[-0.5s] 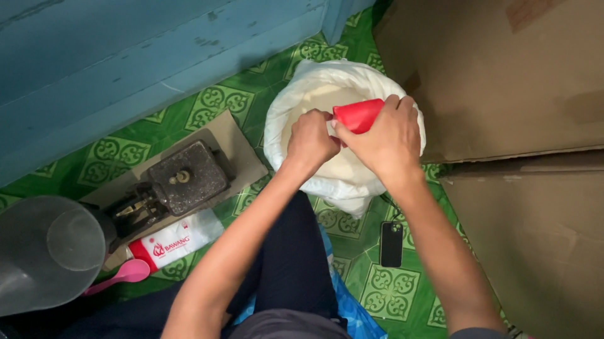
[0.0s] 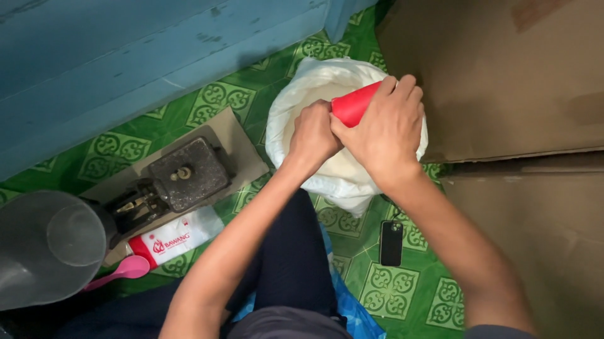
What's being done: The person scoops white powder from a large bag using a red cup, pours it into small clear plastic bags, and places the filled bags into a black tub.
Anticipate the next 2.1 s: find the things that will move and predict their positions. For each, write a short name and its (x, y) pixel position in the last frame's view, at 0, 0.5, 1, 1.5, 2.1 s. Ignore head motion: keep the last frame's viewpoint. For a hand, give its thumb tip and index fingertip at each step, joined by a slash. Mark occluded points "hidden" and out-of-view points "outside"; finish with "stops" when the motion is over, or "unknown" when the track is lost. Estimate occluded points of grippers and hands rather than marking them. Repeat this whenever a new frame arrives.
red cup: (358, 105) (367, 104) (374, 125) (364, 131) (382, 113)
small clear plastic bag: (333, 124) (331, 120) (321, 131) (321, 129) (332, 127)
left hand: (338, 128)/(337, 120) (331, 127)/(331, 103) (314, 140)/(316, 116) (315, 139)/(318, 114) (324, 133)/(324, 110)
right hand: (331, 116)/(386, 93) (349, 106)/(399, 96) (361, 142)/(391, 115) (343, 146)/(370, 129) (376, 106)/(404, 113)

